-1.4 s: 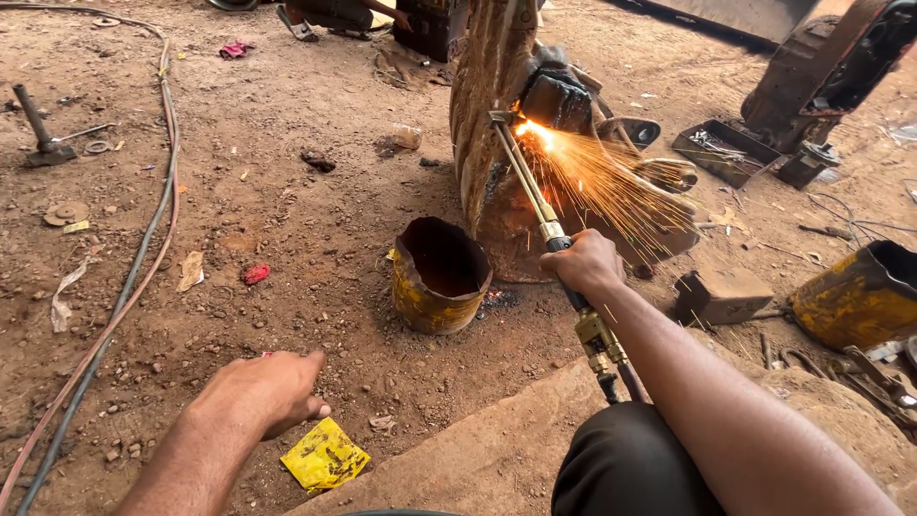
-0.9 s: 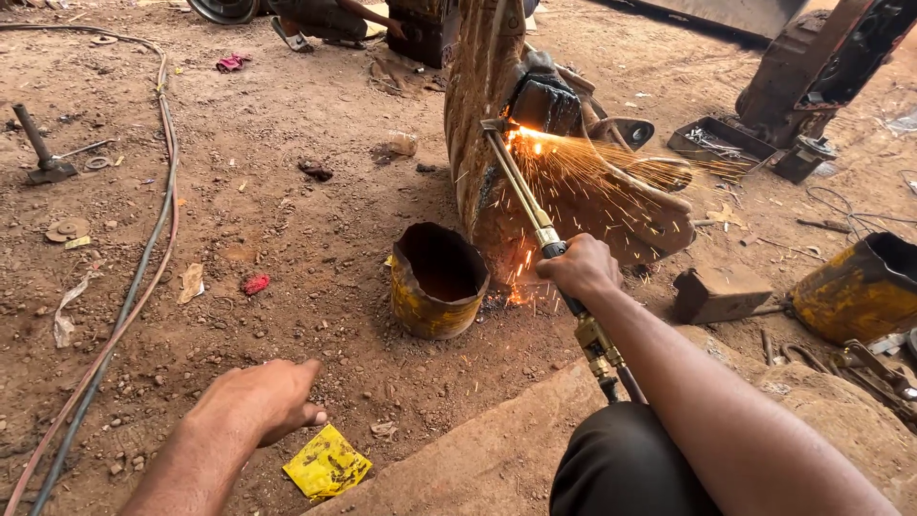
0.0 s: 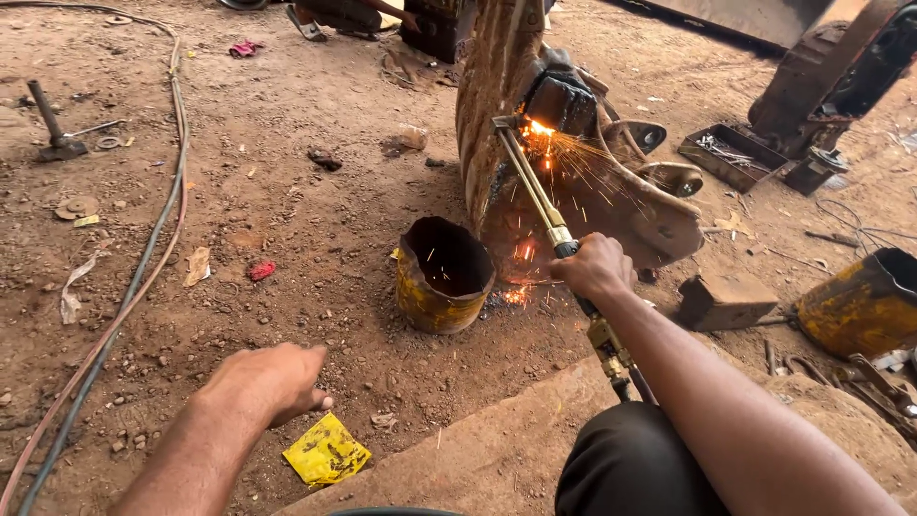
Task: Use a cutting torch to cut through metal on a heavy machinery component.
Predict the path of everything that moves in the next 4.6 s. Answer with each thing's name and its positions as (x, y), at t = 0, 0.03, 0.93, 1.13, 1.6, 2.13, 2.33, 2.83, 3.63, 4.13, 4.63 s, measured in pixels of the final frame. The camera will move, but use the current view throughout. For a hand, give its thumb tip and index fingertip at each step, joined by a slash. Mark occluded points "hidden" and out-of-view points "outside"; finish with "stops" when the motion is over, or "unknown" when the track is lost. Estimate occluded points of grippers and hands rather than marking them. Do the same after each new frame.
left hand: (322, 405)/(311, 368) (323, 406)/(311, 369) (326, 407)/(308, 375) (316, 407)/(313, 371) (322, 411)/(303, 387) (330, 411)/(306, 381) (327, 412)/(309, 374) (327, 410)/(306, 379) (330, 409)/(308, 378) (326, 408)/(309, 377) (327, 405)/(312, 371)
right hand: (557, 273)/(569, 275) (556, 273)/(570, 275) (546, 267)/(571, 274) (549, 268)/(576, 260) (546, 261)/(581, 225) (547, 262)/(582, 224) (547, 263)/(584, 235) (540, 267)/(582, 236) (541, 264)/(585, 239) stops

